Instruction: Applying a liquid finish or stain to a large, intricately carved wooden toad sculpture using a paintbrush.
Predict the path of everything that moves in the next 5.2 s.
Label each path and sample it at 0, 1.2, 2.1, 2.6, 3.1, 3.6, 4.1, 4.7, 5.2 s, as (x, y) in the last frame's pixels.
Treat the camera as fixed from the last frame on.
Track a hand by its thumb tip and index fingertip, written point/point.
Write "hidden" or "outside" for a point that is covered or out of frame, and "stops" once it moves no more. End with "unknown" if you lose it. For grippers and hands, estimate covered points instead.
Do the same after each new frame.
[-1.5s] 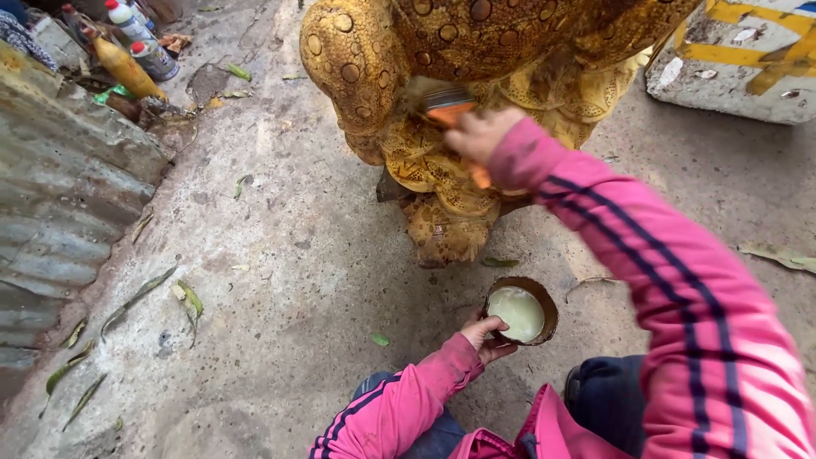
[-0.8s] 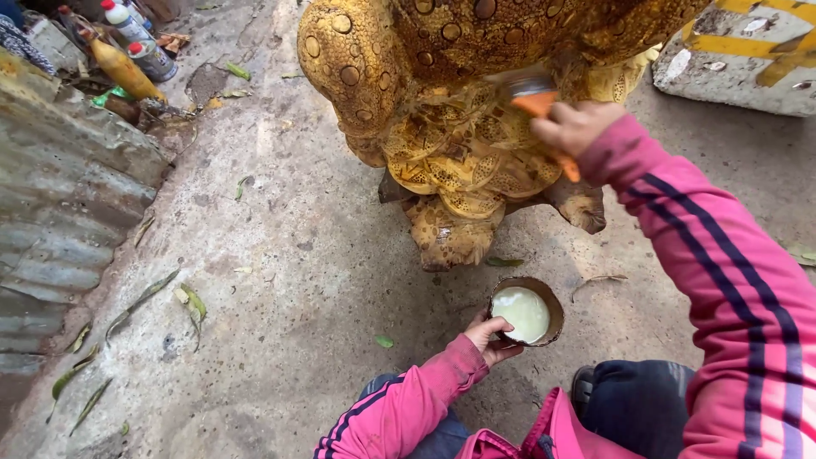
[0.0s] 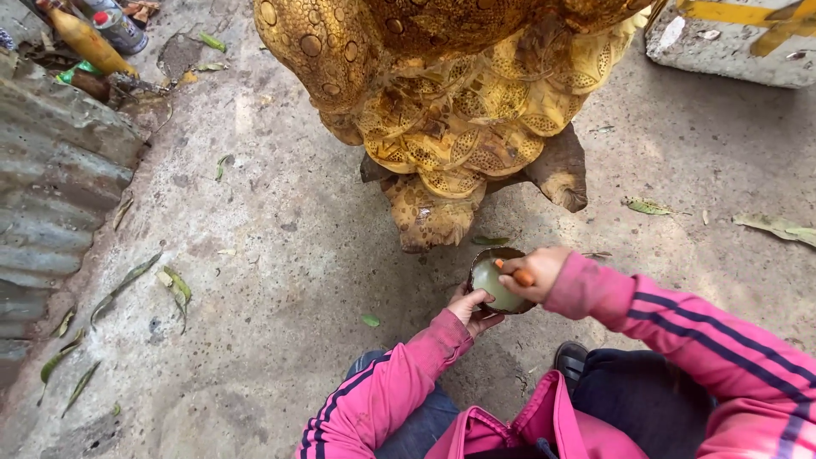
orange-handled paintbrush: (509, 272) (442, 114) (393, 134) (409, 128) (451, 105) (405, 161) (471, 150) (521, 240) (508, 267)
small brown cup of milky finish: (502, 282) (506, 282) (515, 292) (517, 292) (521, 290) (520, 289) (510, 282) (496, 281) (496, 282)
left hand: (496, 297)/(472, 280) (497, 299)/(476, 282) (506, 305)/(485, 288) (506, 307)/(485, 287) (510, 305)/(489, 286) (508, 303)/(489, 285) (500, 299)/(480, 281) (487, 297)/(467, 282) (491, 296)/(469, 279)
right hand: (500, 288)/(505, 285) (453, 108)/(445, 103) (395, 135)/(384, 140) (413, 116)/(402, 127) (448, 97)/(432, 107) (411, 162)/(422, 165) (469, 156)/(474, 160) (517, 224)/(514, 234) (504, 265)/(509, 274)

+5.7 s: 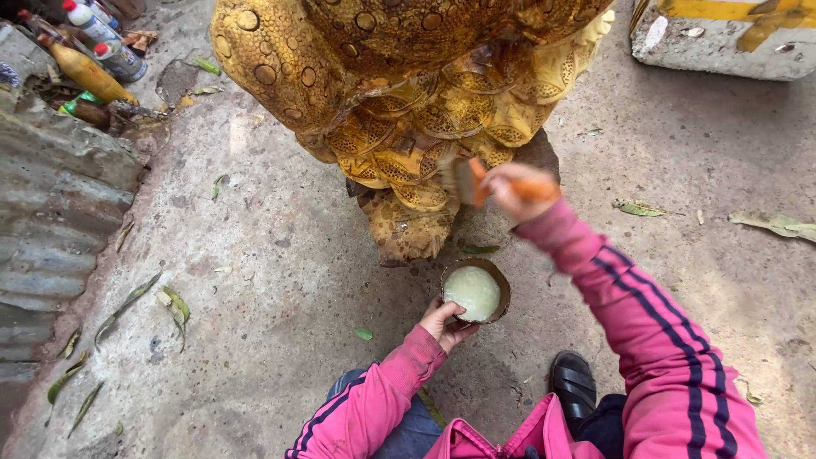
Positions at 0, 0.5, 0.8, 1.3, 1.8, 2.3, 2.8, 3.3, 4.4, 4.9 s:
orange-handled paintbrush: (491, 184) (472, 202) (498, 181) (394, 245) (443, 226) (425, 251) (467, 292) (437, 249) (385, 200) (348, 186)
small brown cup of milky finish: (474, 291) (471, 295) (480, 302) (497, 310) (501, 305) (493, 310) (480, 293) (487, 290) (500, 294) (512, 302)
left hand: (465, 309)/(451, 290) (462, 312)/(442, 296) (471, 316)/(450, 300) (486, 319)/(472, 301) (488, 318)/(472, 295) (484, 318)/(469, 296) (477, 310)/(457, 290) (481, 307)/(461, 288) (490, 311)/(470, 290) (498, 316)/(480, 293)
right hand: (492, 180)/(481, 189) (466, 251)/(470, 217) (505, 240)/(491, 199) (399, 266)/(398, 255) (434, 235)/(438, 238) (421, 263)/(426, 257) (459, 300)/(474, 301) (430, 258)/(434, 261) (382, 217)/(387, 215) (352, 195)/(356, 194)

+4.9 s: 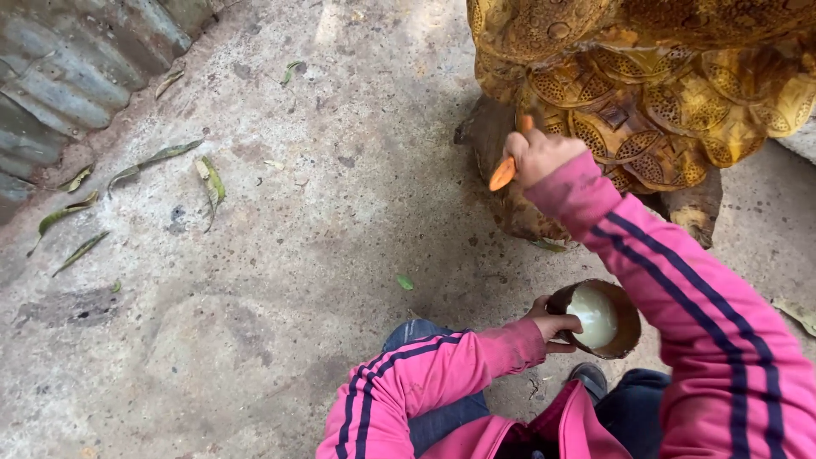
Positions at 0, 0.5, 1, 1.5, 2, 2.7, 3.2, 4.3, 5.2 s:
orange-handled paintbrush: (518, 143) (532, 157) (533, 168) (552, 220) (524, 211) (611, 248) (657, 248) (633, 278) outside
small brown cup of milky finish: (597, 319) (592, 312) (591, 317) (585, 320) (579, 325) (572, 312) (563, 300) (561, 285) (562, 285)
left hand: (585, 329)/(553, 297) (581, 322)/(551, 291) (582, 326)/(550, 294) (576, 329)/(546, 299) (572, 329)/(551, 299) (561, 326)/(539, 297) (556, 312)/(527, 285) (556, 301)/(532, 276) (550, 300)/(534, 278)
right hand: (517, 154)/(520, 156) (503, 162)/(514, 166) (512, 185)/(520, 184) (549, 231)/(557, 227) (515, 216)/(503, 210) (597, 273)/(603, 255) (650, 250)/(654, 253) (635, 270)/(627, 277) outside

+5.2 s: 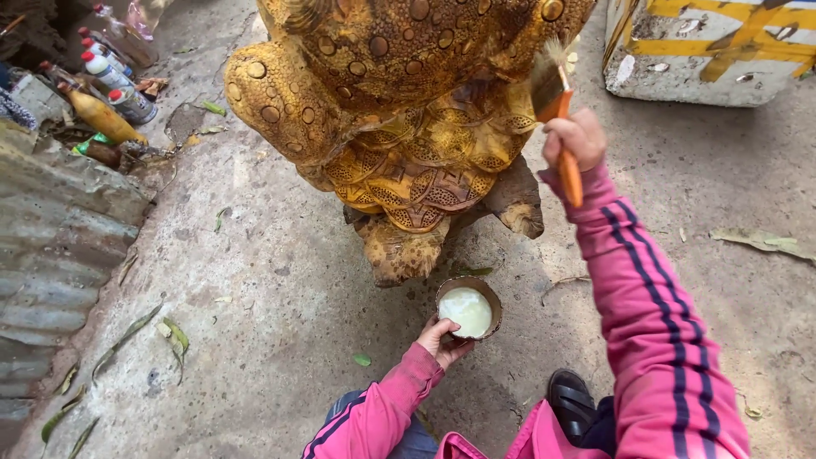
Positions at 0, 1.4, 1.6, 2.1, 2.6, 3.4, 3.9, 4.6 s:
orange-handled paintbrush: (558, 117) (555, 115) (551, 111) (536, 118) (530, 130) (505, 141) (513, 138) (478, 134)
right hand: (556, 126)/(549, 132) (556, 116)/(543, 120) (556, 106)/(548, 111) (547, 104)/(541, 106) (532, 121)/(522, 129) (518, 126)/(511, 130) (515, 126)/(504, 133) (475, 126)/(472, 135)

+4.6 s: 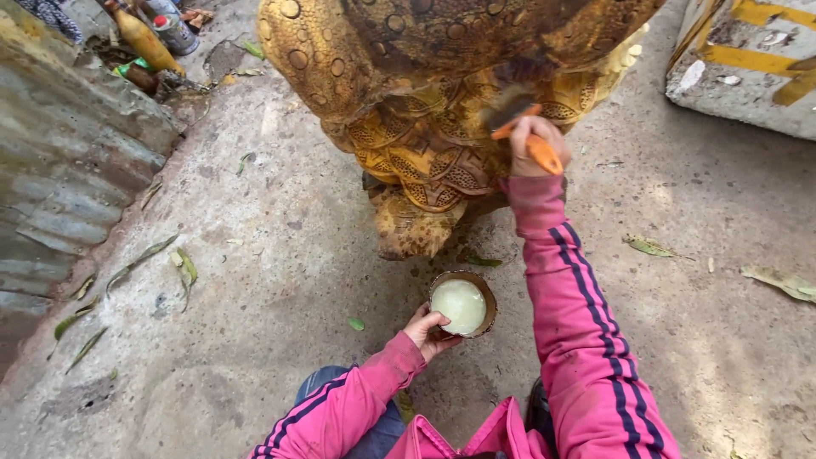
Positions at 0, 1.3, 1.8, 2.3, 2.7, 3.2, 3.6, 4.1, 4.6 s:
orange-handled paintbrush: (522, 128) (439, 138) (507, 111) (499, 200) (551, 192) (471, 304) (491, 300) (626, 152) (612, 172)
right hand: (521, 118)/(515, 127) (445, 113)/(436, 132) (503, 95)/(493, 113) (490, 197)/(503, 208) (535, 210)/(537, 214) (456, 307)/(459, 303) (479, 293)/(480, 295) (621, 159)/(606, 161) (607, 169)/(586, 172)

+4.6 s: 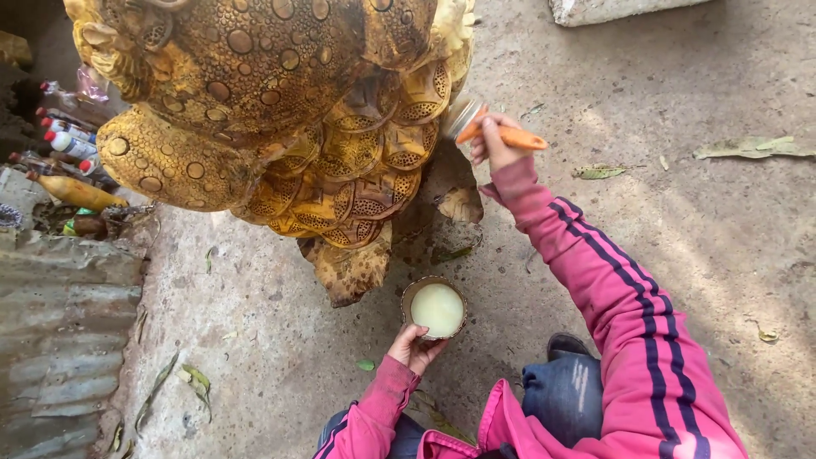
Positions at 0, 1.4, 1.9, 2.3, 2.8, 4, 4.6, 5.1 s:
orange-handled paintbrush: (486, 128) (466, 159) (488, 134) (502, 78) (453, 71) (443, 286) (365, 246) (194, 192)
small brown cup of milky finish: (435, 309) (437, 306) (442, 301) (445, 296) (449, 291) (450, 287) (456, 283) (455, 295)
left hand: (426, 328)/(421, 317) (428, 326)/(423, 312) (433, 320)/(427, 305) (436, 316)/(429, 300) (437, 311)/(432, 294) (445, 306)/(432, 291) (449, 305)/(434, 288) (446, 311)/(438, 297)
right hand: (480, 127)/(464, 138) (466, 148)/(451, 158) (487, 123)/(476, 127) (500, 71)/(485, 72) (453, 71)/(439, 70) (436, 291)/(436, 291) (353, 252)/(346, 254) (190, 197)/(190, 203)

